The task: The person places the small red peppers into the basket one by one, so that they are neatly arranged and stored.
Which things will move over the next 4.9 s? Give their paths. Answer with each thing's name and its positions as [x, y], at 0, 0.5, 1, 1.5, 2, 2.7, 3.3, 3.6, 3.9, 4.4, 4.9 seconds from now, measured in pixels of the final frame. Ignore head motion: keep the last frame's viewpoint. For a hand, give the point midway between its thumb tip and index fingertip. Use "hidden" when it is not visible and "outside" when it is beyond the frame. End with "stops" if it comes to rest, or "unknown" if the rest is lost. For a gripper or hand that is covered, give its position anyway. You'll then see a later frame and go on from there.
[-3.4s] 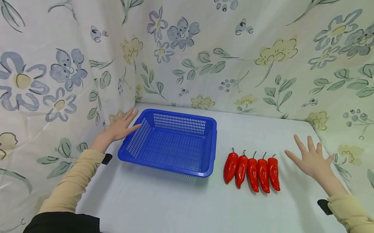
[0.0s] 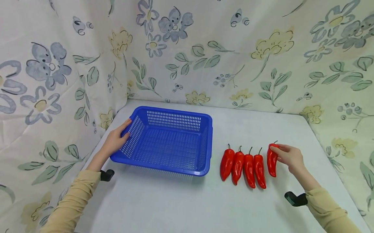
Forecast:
small red pepper: [272, 159] [231, 139] [180, 137] [160, 144] [154, 147] [142, 148] [146, 147] stops
right hand: [276, 147] [235, 126] [184, 125] [167, 133] [161, 137] [149, 138] [151, 138] [156, 134] [164, 131] [191, 130] [220, 132]

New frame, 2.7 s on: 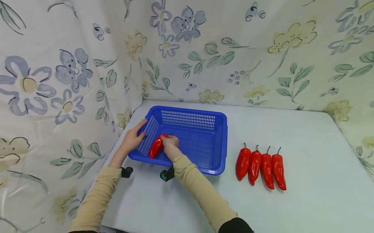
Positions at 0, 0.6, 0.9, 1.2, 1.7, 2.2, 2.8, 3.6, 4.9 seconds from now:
right hand: [163, 137] [165, 136] [170, 132] [177, 130] [204, 129] [234, 131] [277, 138] [281, 155] [280, 159]

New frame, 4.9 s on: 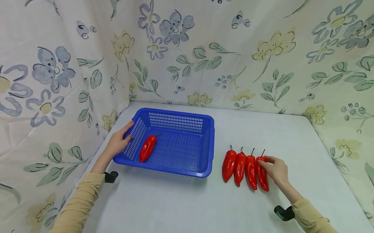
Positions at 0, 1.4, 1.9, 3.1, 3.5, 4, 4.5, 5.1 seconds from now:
small red pepper: [262, 173] [262, 155] [249, 147] [172, 141] [162, 144] [159, 148] [157, 149] [153, 150]
right hand: [264, 161] [268, 139] [254, 131] [177, 128] [168, 132] [165, 137] [161, 137] [162, 142]

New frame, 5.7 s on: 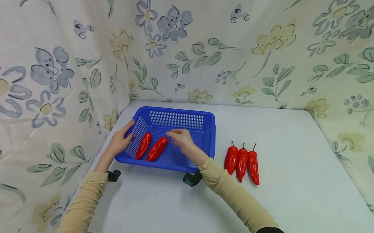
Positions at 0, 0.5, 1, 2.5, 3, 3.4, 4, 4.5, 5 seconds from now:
right hand: [168, 132] [186, 132] [222, 130] [255, 154] [254, 155] [254, 156] [257, 155] [261, 153] [262, 149]

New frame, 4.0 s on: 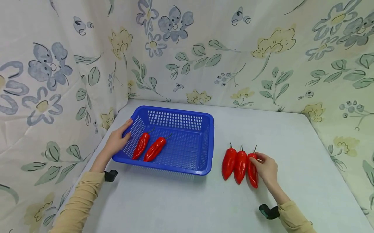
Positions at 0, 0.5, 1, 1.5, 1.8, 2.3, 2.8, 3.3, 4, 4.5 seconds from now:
small red pepper: [252, 171] [256, 169] [256, 166] [251, 160] [247, 155] [236, 147] [214, 145] [195, 145] [175, 141] [168, 146]
right hand: [255, 157] [259, 155] [260, 151] [256, 144] [253, 137] [243, 130] [220, 128] [202, 129] [183, 127] [175, 133]

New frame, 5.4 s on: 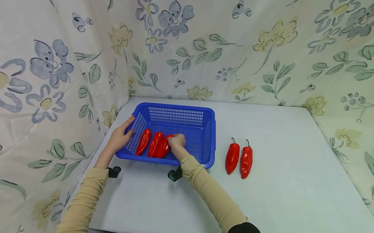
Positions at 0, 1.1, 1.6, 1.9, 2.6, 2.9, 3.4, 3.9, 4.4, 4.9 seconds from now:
small red pepper: [246, 162] [246, 162] [246, 162] [246, 162] [246, 162] [246, 162] [245, 165] [245, 168] [244, 170] [240, 156]
right hand: [169, 138] [179, 133] [206, 130] [233, 130] [255, 142] [252, 149] [249, 152] [248, 153] [251, 154] [251, 136]

